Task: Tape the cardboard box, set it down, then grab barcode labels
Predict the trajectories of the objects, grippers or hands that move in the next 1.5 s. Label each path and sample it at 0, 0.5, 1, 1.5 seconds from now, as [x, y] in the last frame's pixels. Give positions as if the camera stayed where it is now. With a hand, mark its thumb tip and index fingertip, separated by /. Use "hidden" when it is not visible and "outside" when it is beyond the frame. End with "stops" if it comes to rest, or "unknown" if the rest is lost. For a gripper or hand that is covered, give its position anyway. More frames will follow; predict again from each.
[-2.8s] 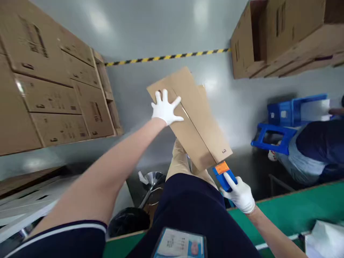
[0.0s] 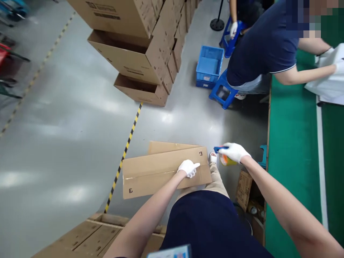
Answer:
blue and orange tape dispenser: [226, 156] [209, 139] [206, 139] [217, 209]
right hand: [220, 151]/[222, 150] [202, 136]/[205, 139] [195, 132]/[204, 136] [213, 219]/[219, 204]

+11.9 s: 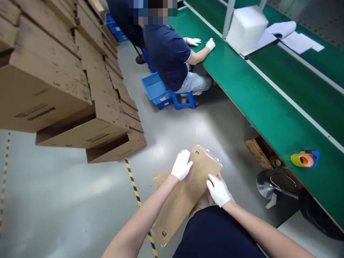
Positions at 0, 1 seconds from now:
brown cardboard box: [185, 193] [197, 184]
left hand: [191, 162]/[189, 153] [221, 170]/[224, 170]
right hand: [205, 181]/[204, 177] [221, 171]/[220, 167]

